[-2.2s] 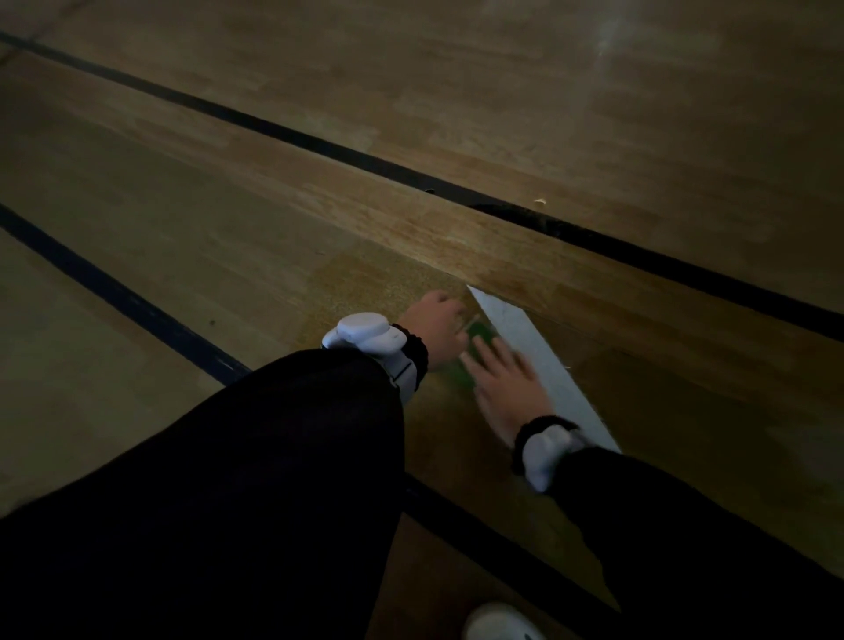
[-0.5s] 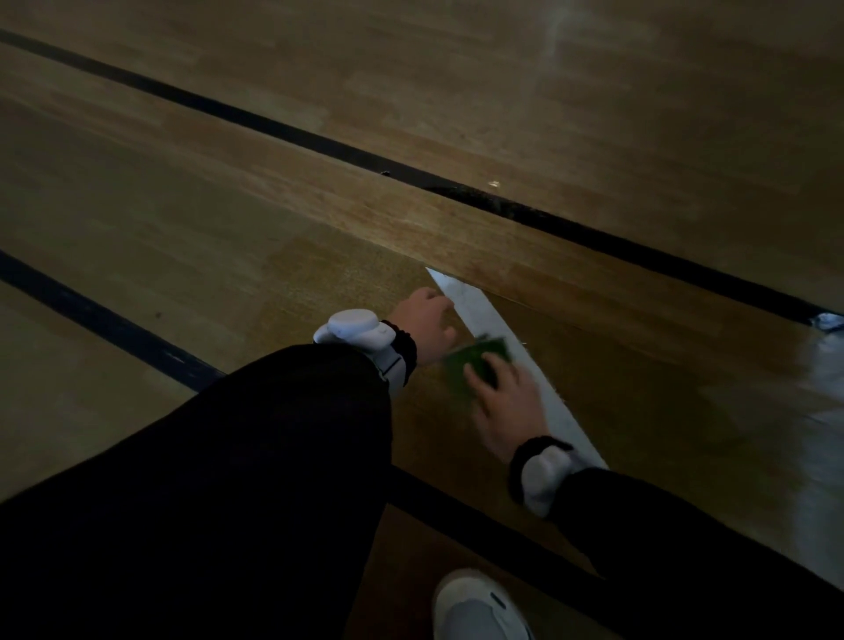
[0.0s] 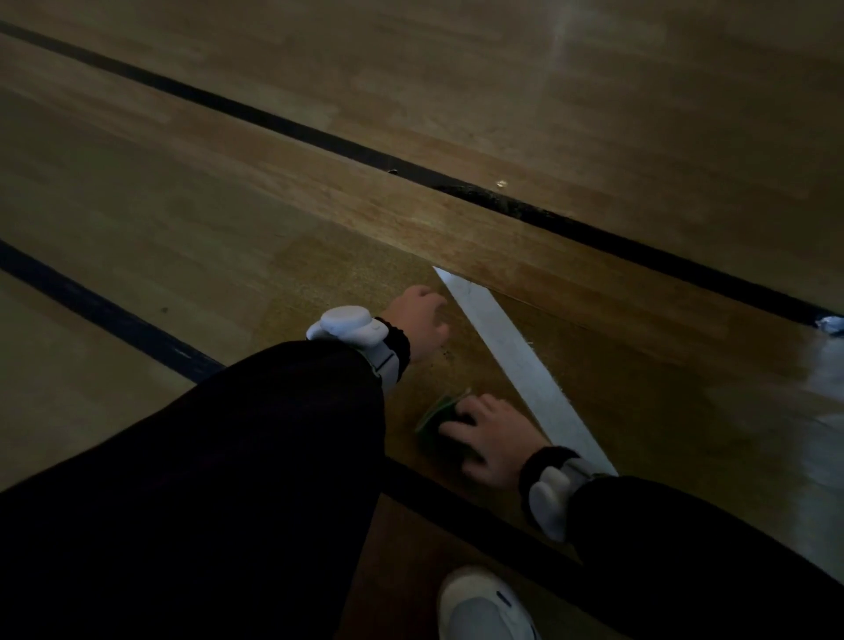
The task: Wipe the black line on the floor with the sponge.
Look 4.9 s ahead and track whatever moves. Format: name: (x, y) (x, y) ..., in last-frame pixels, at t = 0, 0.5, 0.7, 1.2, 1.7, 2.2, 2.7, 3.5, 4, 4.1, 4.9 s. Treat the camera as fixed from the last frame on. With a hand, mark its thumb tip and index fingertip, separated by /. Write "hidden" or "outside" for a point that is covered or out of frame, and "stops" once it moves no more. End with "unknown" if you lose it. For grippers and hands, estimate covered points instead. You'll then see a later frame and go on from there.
green sponge: (447, 422) (512, 299) (448, 235) outside outside (226, 25) (375, 166) (223, 141) (219, 138) (266, 130) (191, 195)
left hand: (446, 320)/(442, 294) (423, 307)/(422, 282) (384, 279)/(384, 255) (18, 82)/(39, 56) (52, 94)/(63, 77) (86, 94)/(95, 71) (193, 137)/(204, 121) (114, 151)/(123, 140) (108, 158)/(117, 145) (105, 157)/(113, 145) (130, 159)/(140, 145)
right hand: (456, 458)/(433, 417) (508, 307)/(522, 289) (446, 241)/(453, 227) outside outside (220, 24)/(241, 22) (355, 172)/(386, 178) (203, 161)/(217, 137) (208, 159)/(212, 141) (249, 150)/(261, 133) (163, 221)/(174, 205)

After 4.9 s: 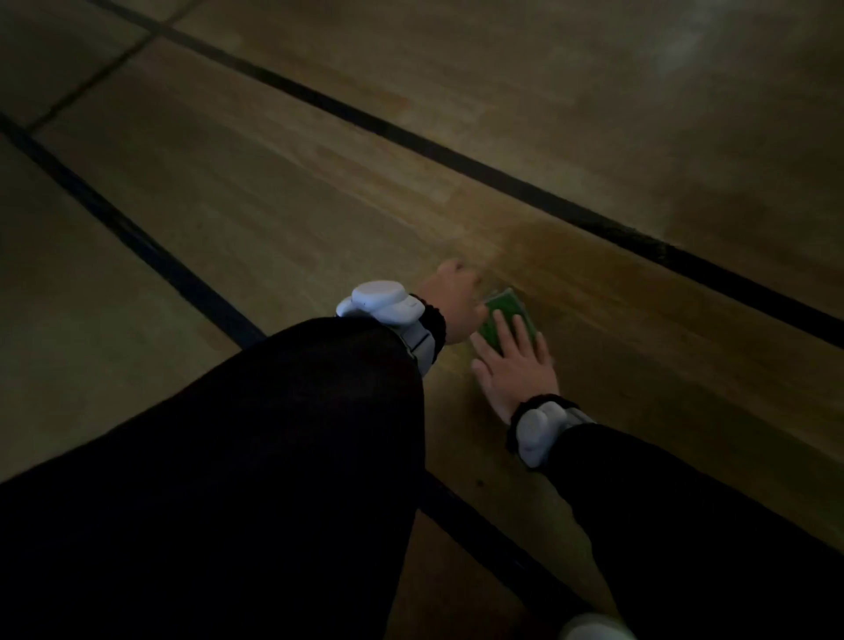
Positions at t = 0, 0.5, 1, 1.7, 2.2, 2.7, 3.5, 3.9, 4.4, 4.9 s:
green sponge: (505, 322) (773, 389) (459, 407) (570, 320) (391, 394) (491, 265) (325, 286) (366, 197) outside (485, 140)
left hand: (485, 300)/(478, 269) (555, 310)/(555, 271) (490, 315)/(484, 281) (463, 316)/(455, 285) (419, 323)/(416, 292) (366, 318)/(361, 295) (303, 304)/(306, 289) (262, 251)/(266, 233) (152, 82)/(161, 69) (267, 68)/(270, 54)
right hand: (473, 356)/(473, 327) (701, 397)/(735, 374) (428, 466)/(419, 424) (528, 342)/(542, 312) (356, 440)/(338, 412) (467, 293)/(472, 263) (328, 320)/(310, 301) (381, 211)/(365, 185) outside (473, 162)/(493, 150)

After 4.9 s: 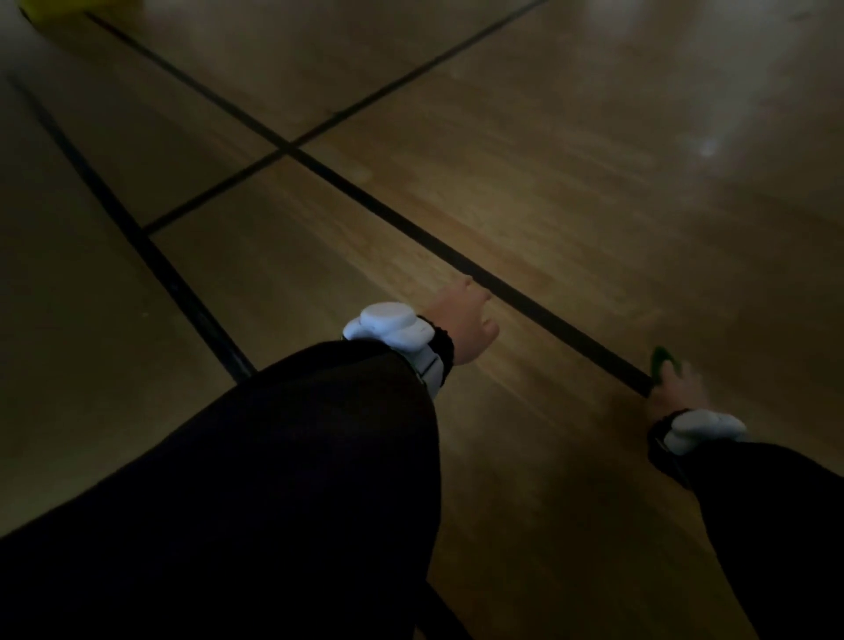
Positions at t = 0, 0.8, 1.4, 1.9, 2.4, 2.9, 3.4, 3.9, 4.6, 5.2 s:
green sponge: (663, 364) (574, 361) (579, 344) (442, 374) (616, 402) (468, 431) (548, 360) (398, 406) (460, 349) (403, 486)
left hand: (497, 314)/(487, 285) (451, 353)/(443, 334) (438, 366)/(431, 346) (438, 367)/(432, 350) (487, 365)/(481, 342) (486, 374)/(478, 351) (421, 375)/(411, 354) (386, 399)/(378, 379) (378, 401)/(367, 381) (420, 413)/(409, 391)
right hand: (652, 389)/(666, 371) (535, 371)/(555, 352) (556, 363)/(568, 341) (405, 404)/(406, 378) (585, 420)/(601, 398) (436, 465)/(434, 434) (520, 380)/(532, 357) (371, 454)/(365, 428) (457, 378)/(450, 349) (388, 541)/(370, 514)

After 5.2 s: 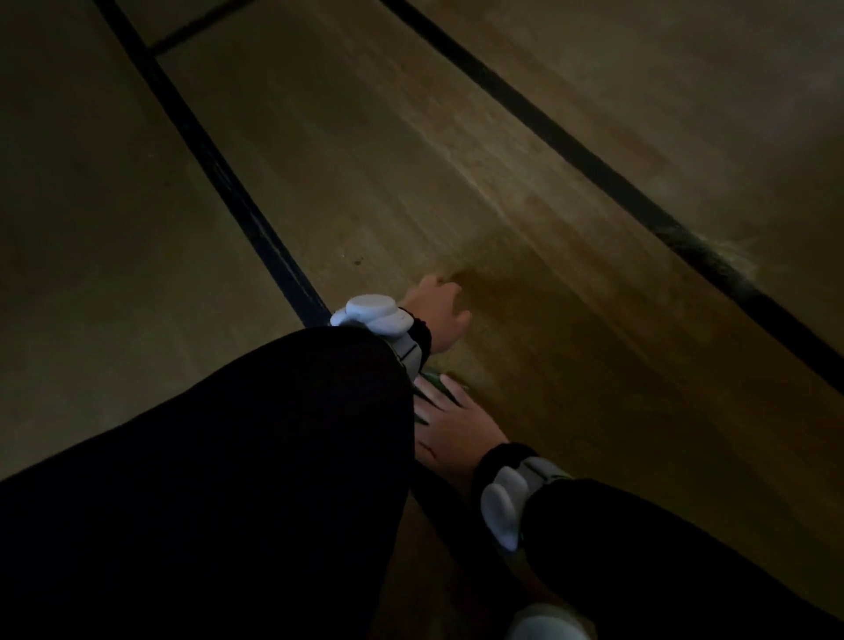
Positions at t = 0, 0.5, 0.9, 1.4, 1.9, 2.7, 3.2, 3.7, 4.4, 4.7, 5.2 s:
green sponge: (434, 388) (602, 286) (634, 25) outside (640, 160) (492, 89) (443, 79) (435, 98) (559, 175) (459, 177) (397, 188)
left hand: (467, 308)/(456, 281) (504, 274)/(492, 245) (458, 94)/(452, 67) outside (385, 10)/outside (372, 47)/(379, 35) (367, 68)/(375, 59) (380, 68)/(387, 56) (418, 68)/(426, 50) (412, 98)/(422, 82) (417, 208)/(427, 177)
right hand: (411, 443)/(393, 412) (601, 322)/(587, 284) (636, 48)/(625, 22) outside (584, 186)/(611, 165) (450, 100)/(477, 88) (419, 103)/(430, 85) (405, 123)/(420, 99) (525, 195)/(545, 173) (422, 202)/(441, 171) (479, 117)/(503, 88)

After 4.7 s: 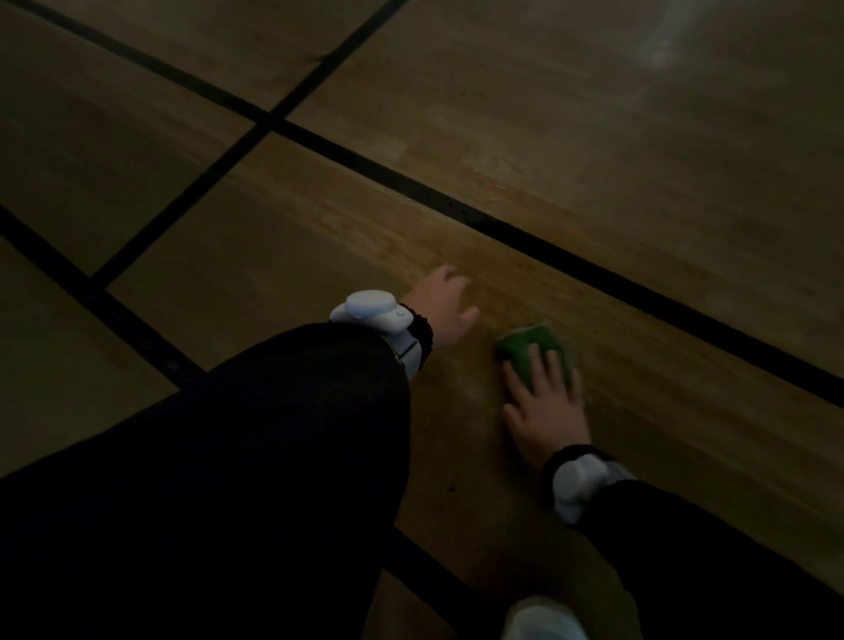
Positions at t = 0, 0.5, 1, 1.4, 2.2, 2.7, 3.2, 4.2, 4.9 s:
green sponge: (534, 358) (464, 382) (373, 338) (486, 440) (307, 352) (382, 312) (294, 267) (214, 295) (169, 290)
left hand: (475, 306)/(468, 275) (501, 405)/(490, 359) (398, 359)/(398, 316) (502, 482)/(523, 430) (339, 347)/(311, 319) (400, 330)/(405, 291) (322, 262)/(301, 239) (247, 290)/(220, 268) (187, 297)/(157, 284)
right hand: (503, 396)/(507, 351) (541, 296)/(551, 257) (470, 200)/(483, 168) (440, 173)/(458, 146) (422, 195)/(438, 171) (401, 184)/(420, 153) (280, 38)/outside (220, 170)/(231, 145) (222, 205)/(231, 179)

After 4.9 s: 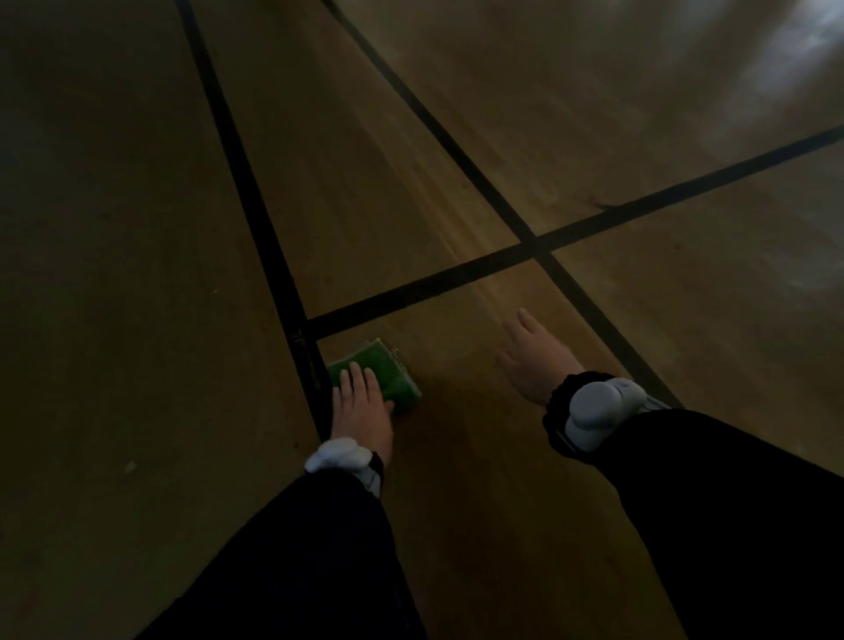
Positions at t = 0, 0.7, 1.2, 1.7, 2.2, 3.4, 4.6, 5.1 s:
green sponge: (373, 379) (444, 390) (456, 312) (398, 310) (414, 303) (515, 291) (685, 381) (545, 393)
left hand: (387, 396)/(364, 364) (391, 369)/(373, 328) (374, 355)/(357, 320) (385, 339)/(366, 306) (403, 338)/(384, 306) (478, 348)/(461, 312) (521, 375)/(504, 334) (533, 379)/(515, 337)
right hand: (495, 350)/(506, 319) (410, 422)/(408, 382) (424, 328)/(430, 296) (386, 333)/(372, 308) (390, 325)/(386, 294) (509, 309)/(504, 282) (651, 390)/(668, 366) (532, 423)/(529, 384)

